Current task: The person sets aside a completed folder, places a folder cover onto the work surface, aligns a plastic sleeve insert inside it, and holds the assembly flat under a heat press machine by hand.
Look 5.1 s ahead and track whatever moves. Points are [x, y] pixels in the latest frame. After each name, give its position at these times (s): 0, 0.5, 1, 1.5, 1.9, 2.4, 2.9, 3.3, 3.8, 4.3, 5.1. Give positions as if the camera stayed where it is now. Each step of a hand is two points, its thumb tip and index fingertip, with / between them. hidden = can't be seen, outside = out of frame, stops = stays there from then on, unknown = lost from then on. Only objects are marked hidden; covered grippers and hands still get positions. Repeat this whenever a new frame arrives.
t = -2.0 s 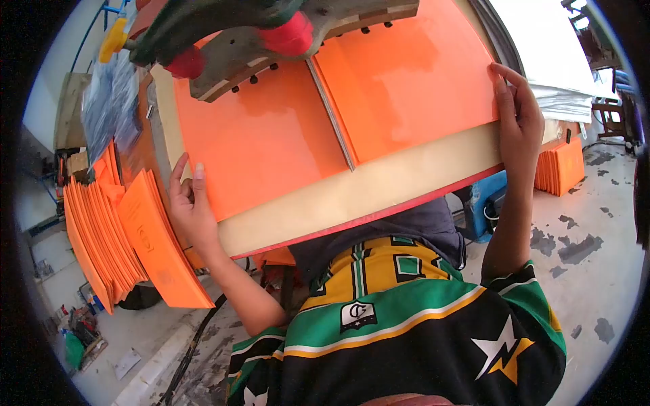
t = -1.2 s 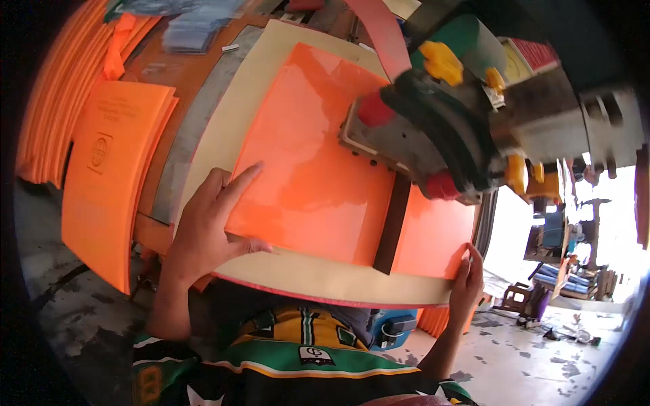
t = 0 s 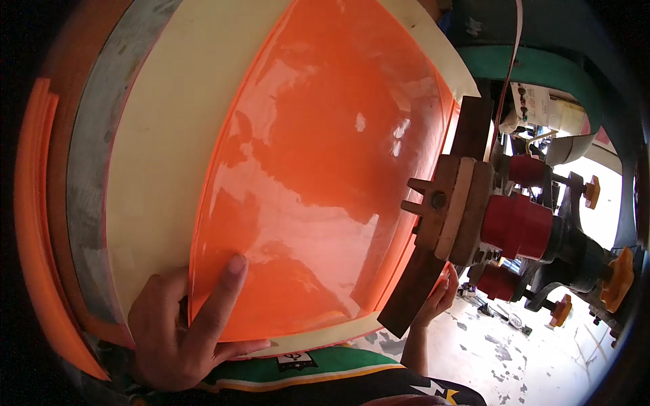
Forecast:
open orange folder cover: [391, 193] [386, 189] [380, 206] stops
left hand: [259, 356]/[231, 265] [259, 355]/[230, 266] [261, 353]/[235, 258] [272, 340]/[258, 285] [253, 317]/[235, 285] [247, 310]/[221, 272] [255, 317]/[227, 281] [256, 319]/[227, 283] [262, 326]/[245, 299] [264, 327]/[241, 295] [262, 325]/[242, 294]

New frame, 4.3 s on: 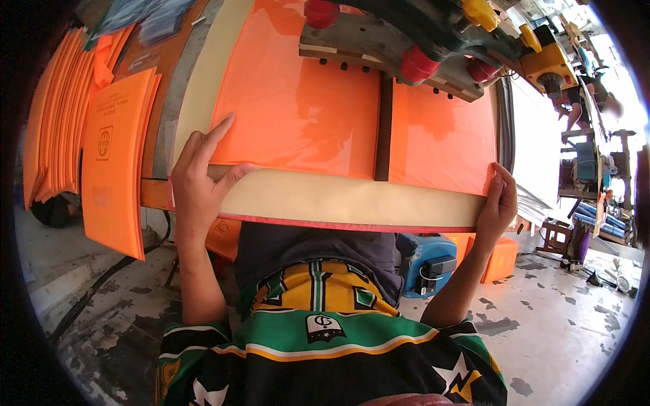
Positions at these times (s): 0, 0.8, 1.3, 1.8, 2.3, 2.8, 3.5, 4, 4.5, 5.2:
left hand: [256, 167]/[230, 114] [255, 167]/[231, 114] [255, 167]/[230, 114] [254, 166]/[229, 114] [256, 166]/[229, 114] [255, 166]/[229, 114] [254, 166]/[229, 113] [255, 168]/[230, 116] [229, 149]/[215, 121] [224, 145]/[214, 121]
right hand: [499, 177]/[496, 166] [500, 176]/[496, 166] [499, 176]/[495, 167] [500, 176]/[495, 166] [500, 178]/[495, 168] [500, 176]/[494, 167] [499, 176]/[494, 167] [499, 176]/[494, 168] [507, 185]/[506, 178] [521, 191]/[542, 172]

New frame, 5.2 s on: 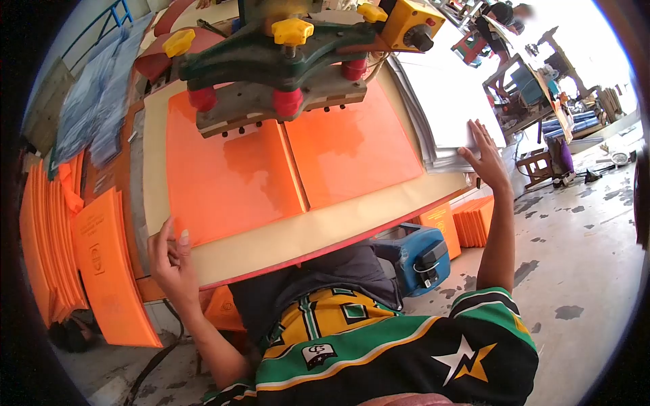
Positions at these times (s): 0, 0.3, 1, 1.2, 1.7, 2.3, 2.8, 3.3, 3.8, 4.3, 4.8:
left hand: [185, 232]/[171, 217] [183, 232]/[171, 217] [185, 232]/[171, 216] [184, 233]/[172, 217] [185, 230]/[173, 215] [185, 232]/[174, 217] [186, 232]/[174, 218] [165, 244]/[151, 229] [276, 264]/[281, 248] [177, 255]/[173, 239] [173, 252]/[171, 238]
right hand: [459, 151]/[471, 121] [460, 146]/[470, 124] [473, 136]/[473, 121] [455, 134]/[454, 112] [470, 126]/[466, 117] [483, 126]/[483, 114] [478, 137]/[482, 122] [467, 167]/[462, 139] [474, 156]/[461, 138] [460, 151]/[461, 125] [455, 151]/[454, 122]

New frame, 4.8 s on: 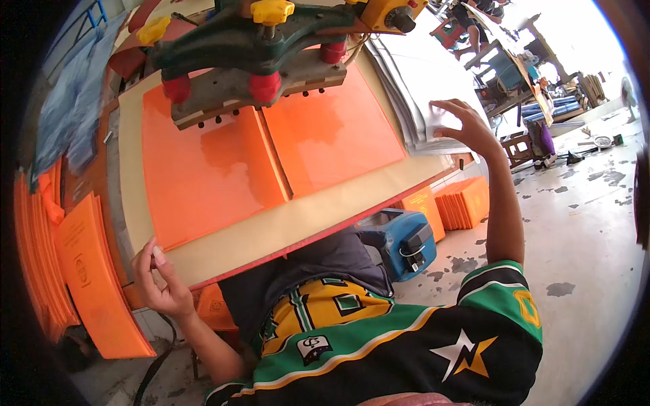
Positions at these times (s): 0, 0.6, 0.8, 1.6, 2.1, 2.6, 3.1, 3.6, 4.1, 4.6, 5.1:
white plastic sleeve insert: [429, 81] [429, 82] [429, 83] [433, 78] [438, 68] [444, 81] [439, 76] [431, 84] [431, 82] [423, 93] [430, 91]
right hand: [437, 133]/[435, 105] [448, 136]/[441, 108] [445, 139]/[436, 112] [466, 121]/[454, 100] [486, 95]/[477, 76] [490, 85]/[487, 71] [484, 87]/[476, 74] [458, 128]/[445, 111] [470, 114]/[466, 104] [452, 121]/[444, 103] [420, 155]/[408, 118]

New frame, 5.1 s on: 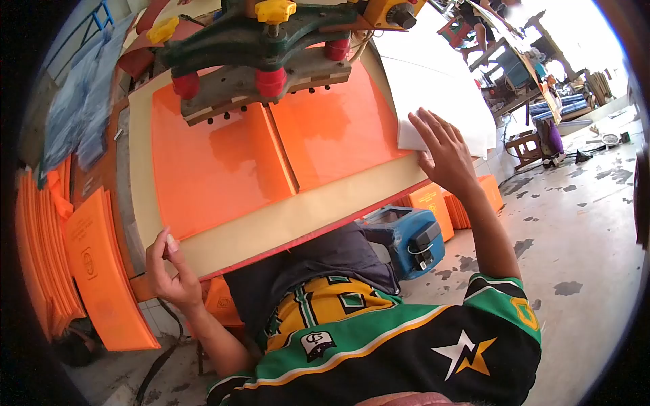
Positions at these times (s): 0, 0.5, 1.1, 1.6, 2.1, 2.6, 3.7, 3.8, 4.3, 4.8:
white plastic sleeve insert: [435, 86] [438, 90] [381, 152] [379, 163] [381, 188] [364, 205] [290, 173] [289, 174] [272, 144] [266, 152]
left hand: [168, 241]/[164, 227] [185, 253]/[182, 237] [396, 275]/[393, 243] [374, 250]/[396, 257] [392, 295]/[400, 305] [378, 332]/[382, 314] [168, 246]/[169, 218] [179, 258]/[165, 229] [161, 201]/[155, 183] [160, 207]/[157, 191]
right hand: [426, 151]/[413, 113] [474, 108]/[468, 93] [390, 183]/[371, 165] [416, 81]/[427, 71] [433, 95]/[443, 97] [419, 100]/[426, 101] [404, 119]/[401, 99] [410, 143]/[404, 115] [390, 128]/[383, 113] [394, 136]/[386, 128]

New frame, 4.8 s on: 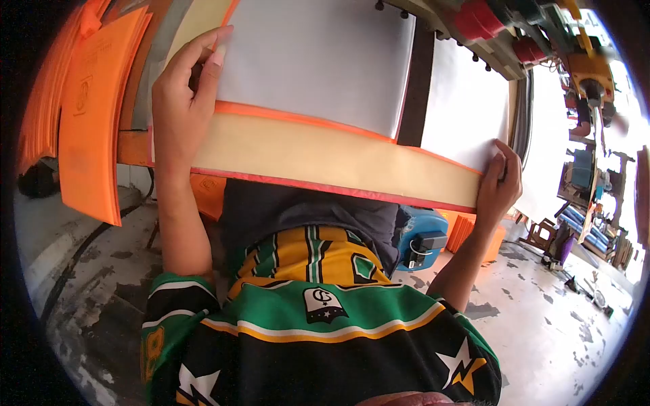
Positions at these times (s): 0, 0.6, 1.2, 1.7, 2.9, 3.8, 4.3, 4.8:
white plastic sleeve insert: [398, 76] [397, 77] [395, 59] [375, 42] [379, 40] [384, 43] [376, 39] [386, 56]
left hand: [219, 52]/[225, 32] [216, 52]/[225, 29] [201, 55]/[215, 26] [205, 73]/[220, 37] [200, 70]/[227, 33] [206, 103]/[232, 54] [204, 67]/[227, 43] [213, 71]/[231, 43]
right hand: [500, 156]/[498, 143] [505, 156]/[501, 144] [508, 157]/[505, 147] [506, 158]/[506, 152] [505, 160]/[505, 154] [506, 160]/[505, 153] [506, 160]/[505, 153] [506, 152]/[504, 142]

